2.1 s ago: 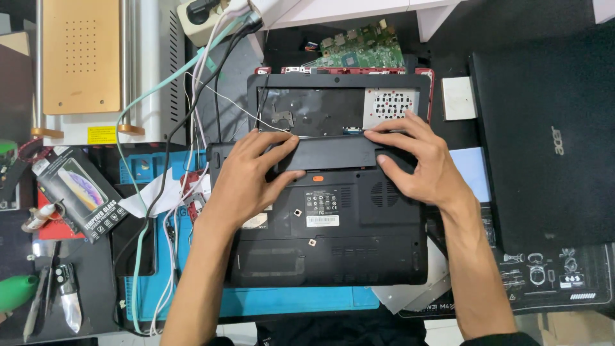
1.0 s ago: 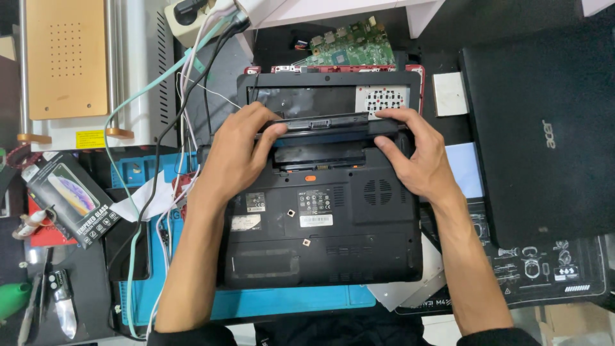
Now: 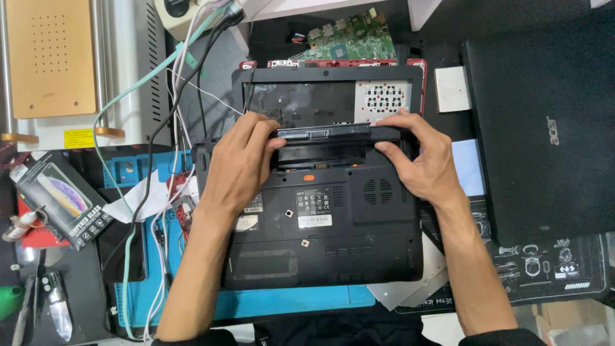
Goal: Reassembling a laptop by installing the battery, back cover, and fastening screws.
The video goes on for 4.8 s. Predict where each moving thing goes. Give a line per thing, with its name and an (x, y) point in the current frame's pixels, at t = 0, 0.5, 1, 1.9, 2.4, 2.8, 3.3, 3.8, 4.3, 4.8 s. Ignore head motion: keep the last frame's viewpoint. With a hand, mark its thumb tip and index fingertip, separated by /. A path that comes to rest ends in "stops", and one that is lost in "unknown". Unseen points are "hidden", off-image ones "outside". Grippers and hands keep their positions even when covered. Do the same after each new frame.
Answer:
black laptop battery: (307, 136) (309, 135) (304, 142) (288, 147) (289, 144) (290, 146) (289, 147) (295, 151) (303, 150) (305, 152)
left hand: (284, 140)/(275, 129) (286, 138)/(277, 129) (263, 149)/(259, 125) (215, 160)/(213, 142) (213, 157)/(209, 139) (220, 159)/(216, 142) (214, 153)/(215, 142) (260, 174)/(248, 134) (281, 171)/(276, 139) (286, 179)/(276, 135)
right hand: (378, 144)/(382, 125) (380, 145)/(380, 124) (377, 140)/(377, 123) (373, 139)/(372, 129) (358, 150)/(354, 128) (363, 152)/(356, 128) (361, 157)/(352, 129) (373, 149)/(353, 128) (377, 149)/(364, 118) (380, 150)/(379, 125)

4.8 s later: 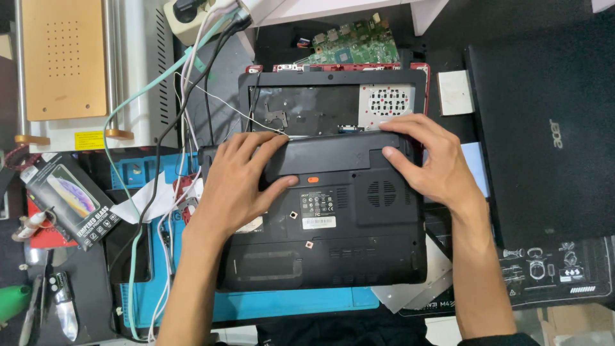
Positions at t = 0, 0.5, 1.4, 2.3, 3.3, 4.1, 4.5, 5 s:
black laptop battery: (312, 154) (313, 154) (314, 143) (313, 151) (314, 149) (314, 138) stops
left hand: (293, 180)/(284, 137) (298, 175)/(290, 135) (299, 166)/(292, 131) (294, 162)/(298, 131) (301, 166)/(301, 135) (297, 142)/(292, 132) stops
right hand: (387, 152)/(386, 127) (388, 148)/(388, 130) (386, 140)/(393, 119) (390, 145)/(391, 126) (383, 138)/(381, 128) (404, 153)/(399, 126) (404, 147)/(398, 121) (377, 147)/(384, 128)

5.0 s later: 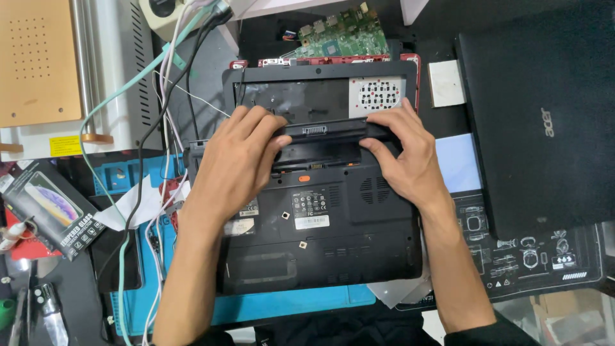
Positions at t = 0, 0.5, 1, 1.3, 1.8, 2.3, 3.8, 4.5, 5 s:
black laptop battery: (303, 133) (302, 137) (288, 150) (326, 111) (315, 128) (305, 137) (298, 136) (287, 130) (314, 149)
left hand: (286, 139)/(281, 126) (273, 147)/(276, 129) (262, 162)/(277, 136) (280, 130)/(249, 60) (272, 147)/(274, 117) (274, 151)/(281, 126) (263, 133)/(263, 125) (270, 158)/(254, 116) (289, 176)/(266, 116)
right hand: (365, 141)/(372, 121) (365, 140)/(369, 123) (390, 157)/(366, 135) (358, 159)/(328, 145) (385, 129)/(398, 94) (381, 134)/(373, 119) (354, 146)/(357, 125) (372, 128)/(403, 79) (317, 138)/(300, 136)

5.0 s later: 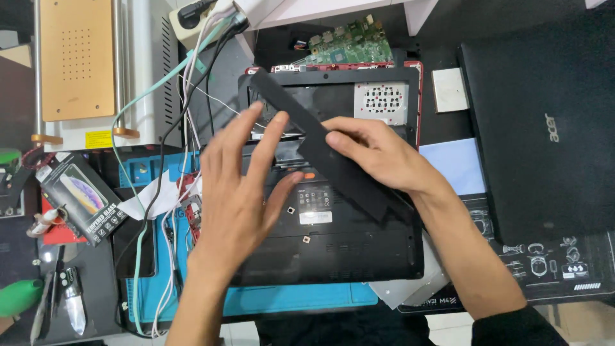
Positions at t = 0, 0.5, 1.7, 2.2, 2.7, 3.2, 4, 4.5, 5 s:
black laptop battery: (325, 151) (306, 143) (312, 155) stops
left hand: (300, 174)/(280, 116) (269, 159)/(263, 127) (288, 169)/(281, 136) (286, 168)/(270, 134) (326, 209)/(299, 163) (255, 187)/(224, 154) (302, 192)/(271, 151) (307, 194)/(294, 152) (261, 213)/(240, 178)
right hand: (328, 140)/(312, 138) (330, 157)/(325, 127) (348, 170)/(357, 133) (347, 166)/(354, 130) (328, 201)/(339, 148) (328, 200)/(340, 146) (331, 213)/(345, 160) (332, 205)/(345, 155) (324, 221)/(323, 178)

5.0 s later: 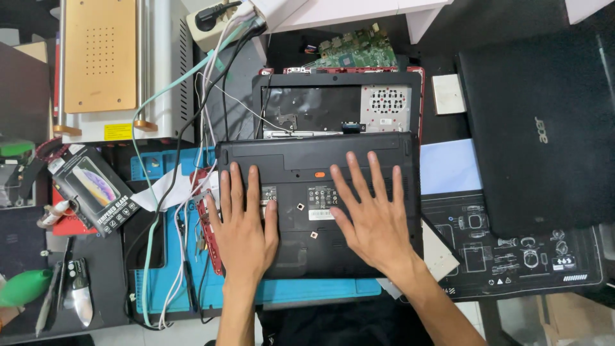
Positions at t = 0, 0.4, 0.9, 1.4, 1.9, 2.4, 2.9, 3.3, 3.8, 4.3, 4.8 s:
black laptop battery: (317, 153) (317, 153) (320, 153) (319, 151) (328, 142) (327, 142) (327, 141) (330, 144) stops
black laptop with labels and orange latch: (320, 207) (320, 207) (322, 206) (323, 203) (332, 195) stops
left hand: (271, 202)/(252, 167) (253, 202)/(232, 174) (248, 210)/(229, 186) (263, 213)/(238, 187) (276, 204)/(249, 175) (273, 200)/(248, 170) (306, 198)/(276, 161) (314, 204)/(291, 163) (315, 201)/(295, 163) (310, 195)/(292, 161) (306, 194)/(291, 163)
right hand: (332, 210)/(333, 168) (337, 216)/(335, 175) (396, 198)/(423, 162) (407, 189)/(425, 152) (419, 181)/(436, 148) (418, 188)/(433, 153) (328, 209)/(335, 163) (335, 169)/(343, 126) (335, 177)/(348, 131) (326, 200)/(326, 160) (324, 196)/(323, 158)

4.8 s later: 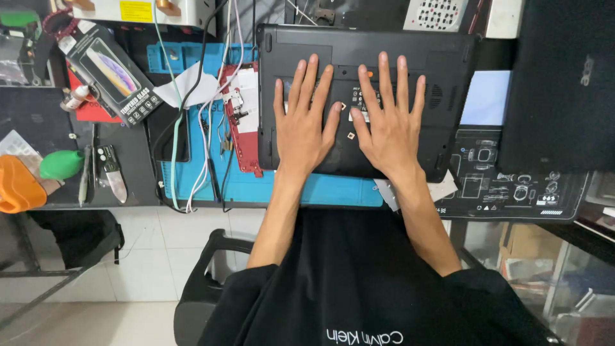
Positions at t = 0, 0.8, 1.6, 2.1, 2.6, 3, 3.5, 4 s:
black-handled screwdriver: (211, 167) (211, 167) (206, 170) (280, 169) (307, 158) (304, 159) (301, 159) (299, 158)
left hand: (338, 105)/(328, 68) (330, 113)/(320, 74) (211, 183)/(206, 182) (262, 188)/(263, 181) (292, 163)/(292, 156) (291, 164)/(291, 156) (288, 166)/(288, 157) (277, 166)/(280, 159)
right hand: (354, 110)/(362, 68) (377, 106)/(407, 63) (361, 127)/(370, 87) (363, 146)/(368, 127) (360, 159)/(361, 147) (361, 155)/(359, 147) (363, 151)/(361, 144) (365, 145)/(367, 144)

